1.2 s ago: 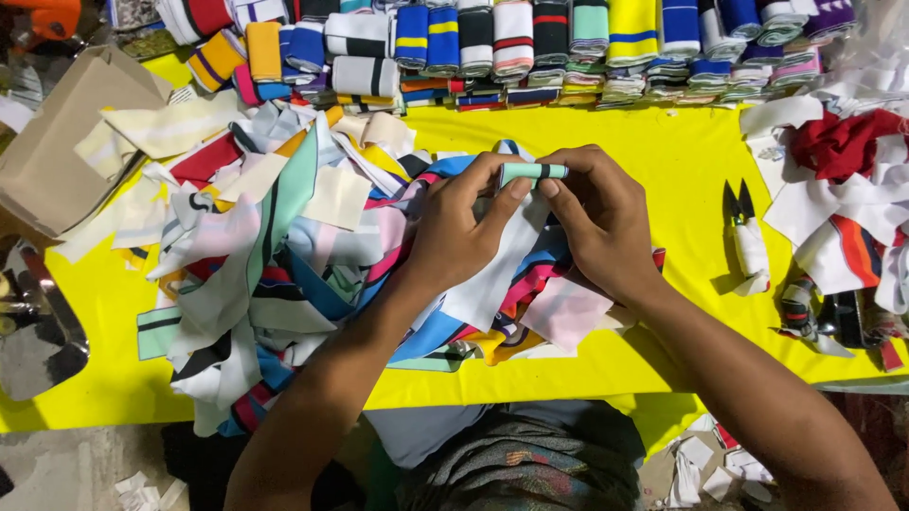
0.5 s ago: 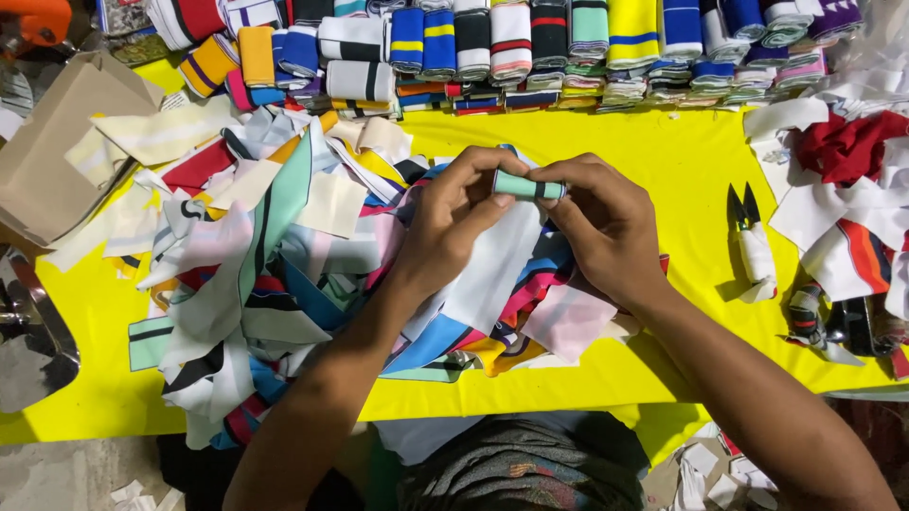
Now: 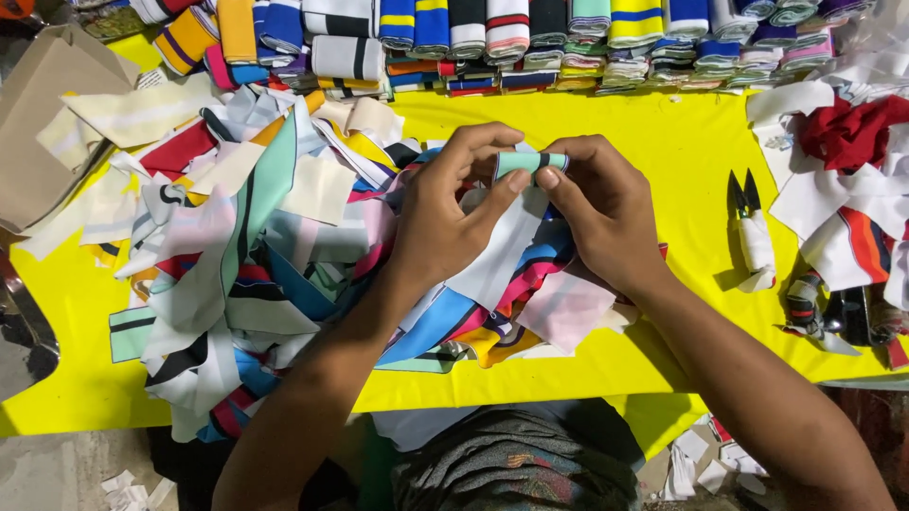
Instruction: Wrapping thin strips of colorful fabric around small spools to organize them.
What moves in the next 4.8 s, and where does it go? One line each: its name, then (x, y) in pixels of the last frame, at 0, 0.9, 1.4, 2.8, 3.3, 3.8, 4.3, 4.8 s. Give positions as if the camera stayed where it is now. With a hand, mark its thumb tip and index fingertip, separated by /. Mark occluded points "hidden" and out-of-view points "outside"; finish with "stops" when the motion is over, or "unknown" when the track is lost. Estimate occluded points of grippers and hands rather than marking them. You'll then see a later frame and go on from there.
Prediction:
left hand: (521, 176)/(518, 139) (510, 162)/(521, 144) (519, 172)/(519, 146) (513, 175)/(512, 145) (509, 174)/(514, 150) (513, 176)/(510, 133) (513, 166)/(517, 143) (520, 175)/(523, 159)
right hand: (554, 179)/(540, 149) (553, 171)/(535, 139) (549, 179)/(539, 153) (554, 174)/(542, 135) (553, 174)/(541, 142) (552, 180)/(539, 144) (552, 171)/(563, 125) (553, 177)/(544, 148)

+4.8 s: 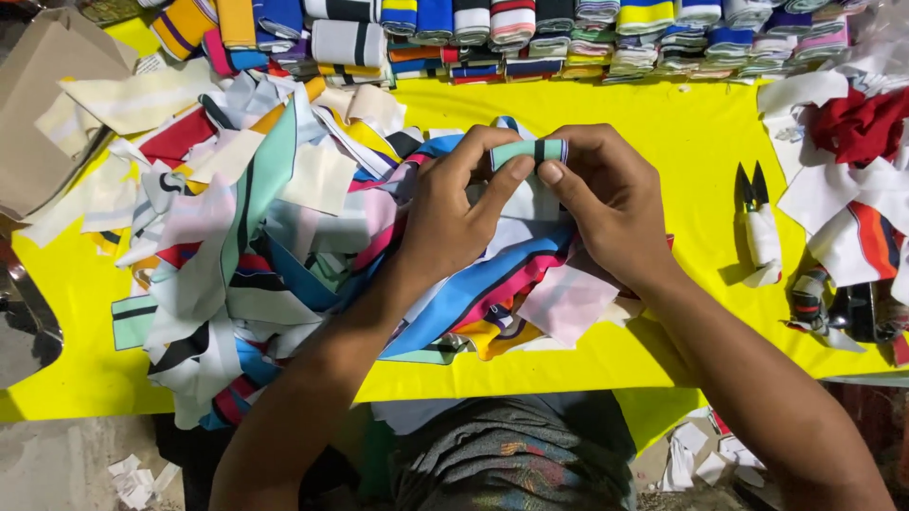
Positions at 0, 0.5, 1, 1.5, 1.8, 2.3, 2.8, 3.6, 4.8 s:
left hand: (519, 165)/(523, 149) (518, 165)/(522, 140) (511, 163)/(518, 133) (517, 169)/(518, 155) (521, 173)/(522, 158) (512, 169)/(511, 140) (523, 190)/(518, 135) (512, 167)/(522, 150) (527, 171)/(521, 157)
right hand: (553, 168)/(545, 138) (553, 165)/(546, 131) (561, 161)/(545, 132) (553, 166)/(535, 146) (553, 165)/(537, 148) (549, 161)/(537, 133) (569, 166)/(555, 139) (549, 164)/(532, 137) (560, 148)/(559, 119)

